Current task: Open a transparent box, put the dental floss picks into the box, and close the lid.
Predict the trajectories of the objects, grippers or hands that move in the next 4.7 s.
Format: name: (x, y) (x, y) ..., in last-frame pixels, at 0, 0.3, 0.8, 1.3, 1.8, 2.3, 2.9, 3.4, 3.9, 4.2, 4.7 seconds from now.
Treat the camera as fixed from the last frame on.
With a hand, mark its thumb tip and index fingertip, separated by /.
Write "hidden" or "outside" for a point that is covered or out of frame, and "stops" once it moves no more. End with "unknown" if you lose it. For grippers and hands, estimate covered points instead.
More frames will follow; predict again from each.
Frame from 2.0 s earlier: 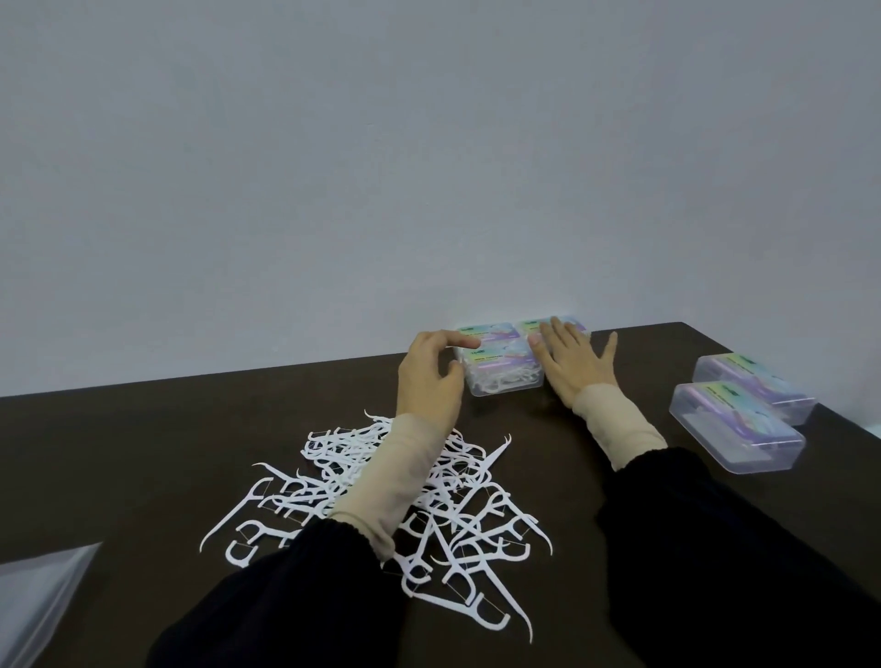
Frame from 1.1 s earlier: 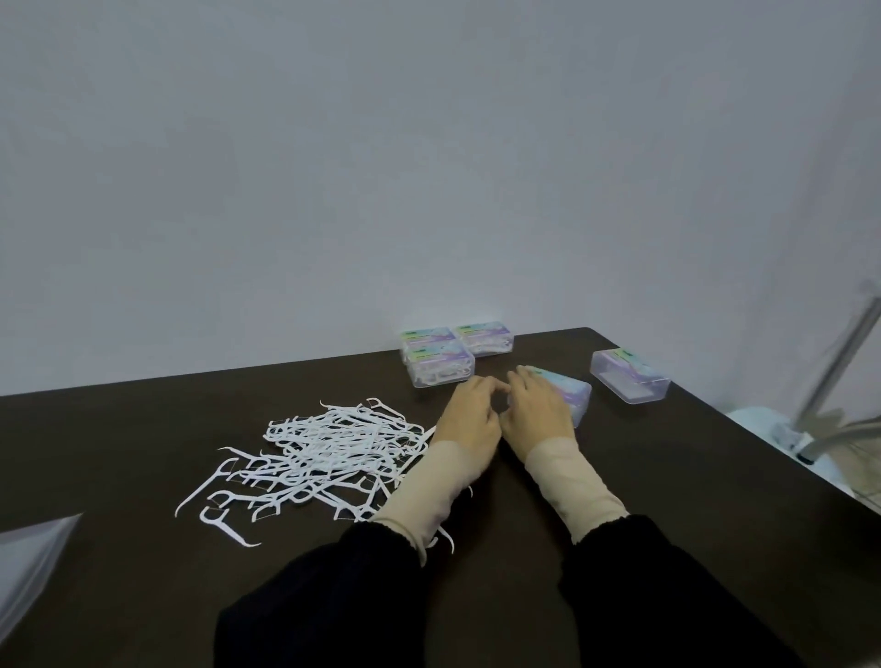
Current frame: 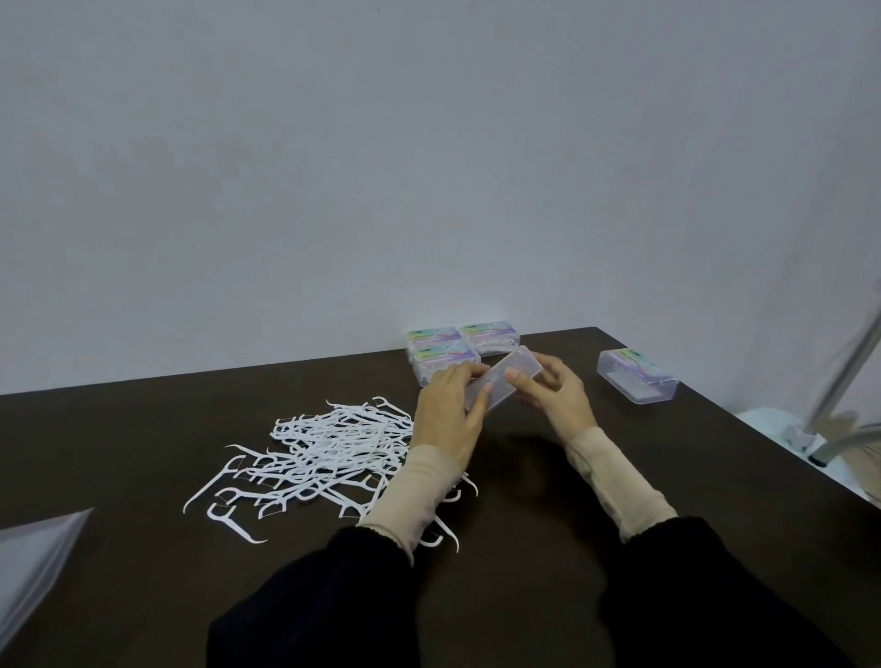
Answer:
transparent plastic box with hinged lid: (504, 379) (511, 382) (512, 385) (502, 388) (484, 371) (497, 402) (511, 421) stops
left hand: (488, 381)/(488, 371) (494, 384)/(489, 384) (495, 388)/(484, 399) (488, 392)/(475, 404) (443, 373)/(442, 360) (456, 397)/(459, 359) (474, 411)/(471, 378) (404, 386)/(381, 405) (301, 407)/(278, 428) (302, 429)/(284, 440) (296, 428)/(310, 413)
right hand: (500, 374)/(519, 353) (498, 373)/(519, 338) (495, 376)/(518, 341) (487, 381)/(509, 342) (501, 387)/(507, 350) (518, 371)/(524, 361) (517, 398)/(543, 397) (427, 428)/(465, 437) (407, 419)/(414, 429) (347, 440)/(348, 407) (354, 440)/(343, 412)

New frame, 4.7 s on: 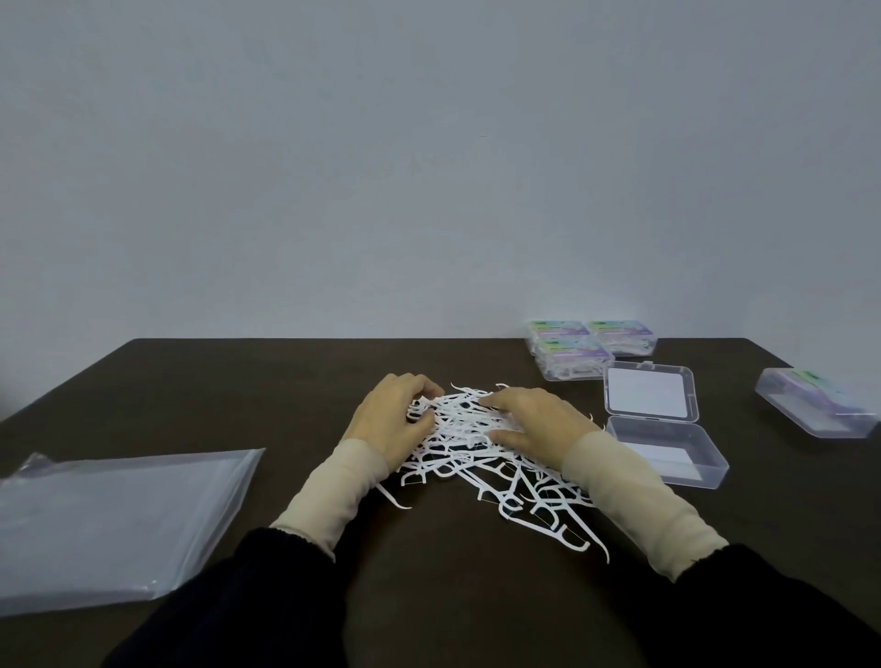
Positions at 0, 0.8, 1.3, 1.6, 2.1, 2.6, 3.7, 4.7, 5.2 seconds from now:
bunch of white floss picks: hidden (514, 399) (592, 364) (670, 371) (714, 426) (712, 438) (659, 433) (667, 444) (668, 446)
bunch of white floss picks: hidden (447, 415) (467, 379) (531, 371) (636, 383) (633, 420) (642, 448) hidden hidden
left hand: (431, 404)/(443, 392) (449, 406)/(456, 396) (474, 383)/(471, 380) (541, 380)/(542, 372) (643, 373)/(636, 366) (641, 406)/(618, 373) (593, 418)/(620, 384) (622, 426)/(651, 421) (657, 429)/(662, 423)
right hand: (485, 425)/(473, 395) (513, 403)/(505, 393) (610, 367)/(610, 342) (685, 367)/(687, 343) (705, 418)/(701, 400) (707, 416)/(709, 399) (653, 406)/(656, 399) (688, 422)/(698, 419) (666, 426)/(672, 423)

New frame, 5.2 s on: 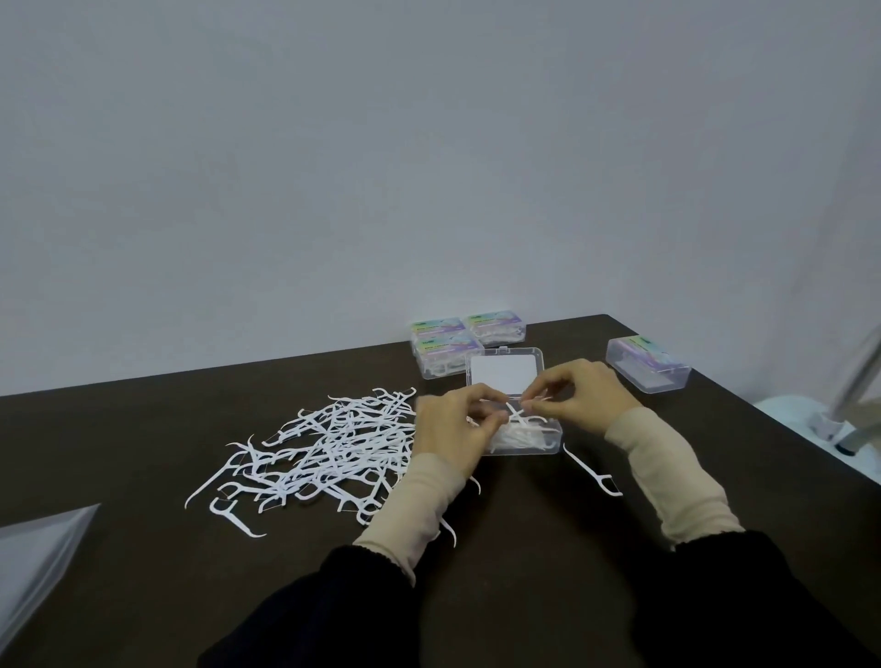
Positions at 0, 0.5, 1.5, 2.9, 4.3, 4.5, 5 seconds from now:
bunch of white floss picks: hidden hidden hidden hidden (510, 381) (528, 401) (513, 400)
bunch of white floss picks: hidden hidden hidden hidden (372, 386) (413, 377) (494, 368)
left hand: (508, 410)/(511, 404) (486, 416)/(503, 408) (427, 411)/(455, 404) (361, 487)/(359, 439) (366, 400)/(367, 387) (404, 395)/(404, 379) (489, 383)/(489, 371)
right hand: (515, 406)/(520, 403) (510, 406)/(515, 408) (564, 441)/(576, 443) (385, 458)/(399, 416) (514, 390)/(511, 374) (525, 406)/(519, 392) (512, 399)/(501, 387)

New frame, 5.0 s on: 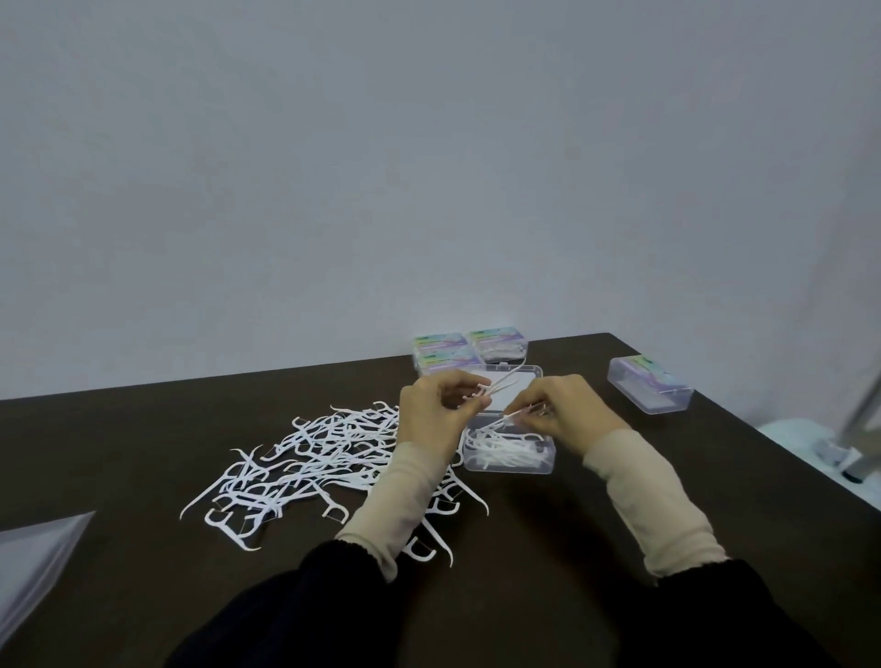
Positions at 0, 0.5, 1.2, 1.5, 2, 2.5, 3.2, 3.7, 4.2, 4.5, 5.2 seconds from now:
bunch of white floss picks: (512, 417) (521, 443) (521, 443) hidden hidden hidden hidden hidden hidden hidden hidden
bunch of white floss picks: (494, 384) (506, 406) (497, 445) hidden hidden hidden hidden hidden hidden hidden hidden
left hand: (489, 399)/(489, 387) (506, 418)/(508, 389) (466, 418)/(470, 399) (479, 445)/(478, 416) (473, 430)/(484, 423) (469, 425)/(487, 428) (464, 428)/(487, 432) (417, 431)/(437, 434) (320, 492)/(336, 453) (328, 500)/(338, 450) (335, 468)/(343, 456)
right hand: (511, 417)/(501, 404) (539, 402)/(524, 402) (543, 428)/(542, 421) (547, 400)/(540, 387) (498, 441)/(498, 442) (500, 409)/(511, 435) (499, 445)/(498, 443) (453, 442)/(439, 441) (380, 513)/(384, 434) (354, 503)/(378, 453) (376, 478)/(365, 447)

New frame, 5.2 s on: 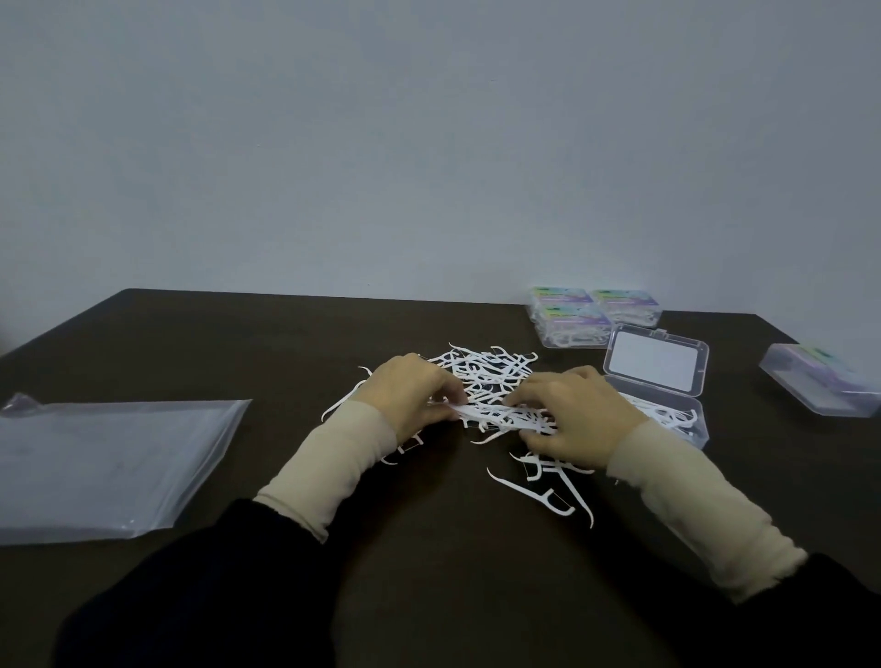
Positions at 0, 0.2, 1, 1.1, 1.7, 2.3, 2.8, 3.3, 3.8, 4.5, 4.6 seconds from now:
bunch of white floss picks: (520, 417) (515, 416) (548, 407) (559, 400) (665, 371) (696, 363) (674, 413) (659, 420) (652, 426) (657, 419) (658, 416)
bunch of white floss picks: (465, 410) (460, 410) (459, 382) (460, 377) (536, 345) (659, 365) (622, 398) (628, 403) (630, 409) stops
left hand: (462, 404)/(468, 395) (454, 412)/(465, 397) (457, 377)/(462, 368) (457, 375)/(462, 364) (529, 358)/(530, 346) (647, 372)/(645, 366) (637, 408)/(642, 374) (608, 397)/(623, 385) (621, 400)/(630, 390) (622, 386)/(621, 388) (622, 386)/(622, 391)
right hand: (506, 423)/(492, 390) (507, 413)/(498, 398) (526, 412)/(535, 396) (534, 406)/(543, 391) (648, 376)/(651, 359) (674, 358)/(664, 351) (673, 397)/(674, 395) (662, 417)/(660, 409) (635, 408)/(628, 395) (671, 395)/(657, 410) (670, 391)/(658, 407)

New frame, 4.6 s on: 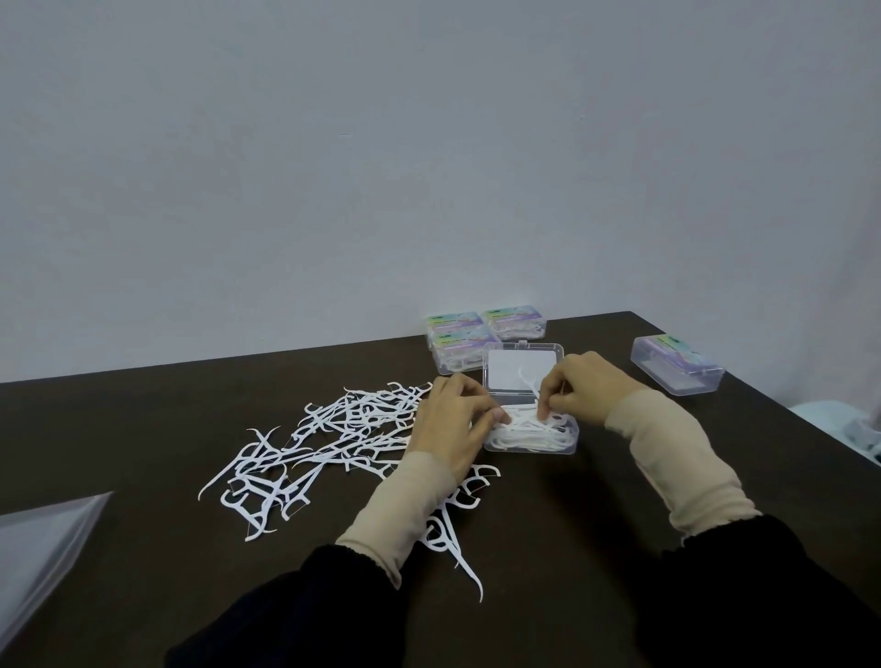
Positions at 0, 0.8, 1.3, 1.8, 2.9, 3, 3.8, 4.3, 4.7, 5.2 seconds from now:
pile of white floss picks: (351, 445) (351, 445) (351, 445) (351, 445) (348, 452) (349, 452) (352, 444) (356, 441) (359, 432) (369, 440)
bunch of white floss picks: hidden hidden hidden hidden hidden hidden hidden (397, 464) (393, 453) (435, 420)
bunch of white floss picks: hidden hidden hidden hidden hidden hidden hidden (347, 472) (354, 461) (324, 426)
left hand: (501, 403)/(505, 406) (499, 404)/(500, 404) (478, 397)/(490, 391) (378, 428)/(399, 429) (288, 520)/(297, 438) (298, 510)/(306, 438) (336, 472)/(341, 451) (342, 480)/(344, 456) (339, 460)/(340, 458) (315, 428)/(313, 431)
right hand: (545, 399)/(536, 416) (532, 384)/(532, 378) (513, 393)/(504, 397) (430, 451)/(435, 437) (441, 483)/(429, 461) (428, 482)/(417, 464) (383, 475)/(385, 449) (396, 465)/(408, 448) (405, 440)/(408, 433) (423, 412)/(438, 414)

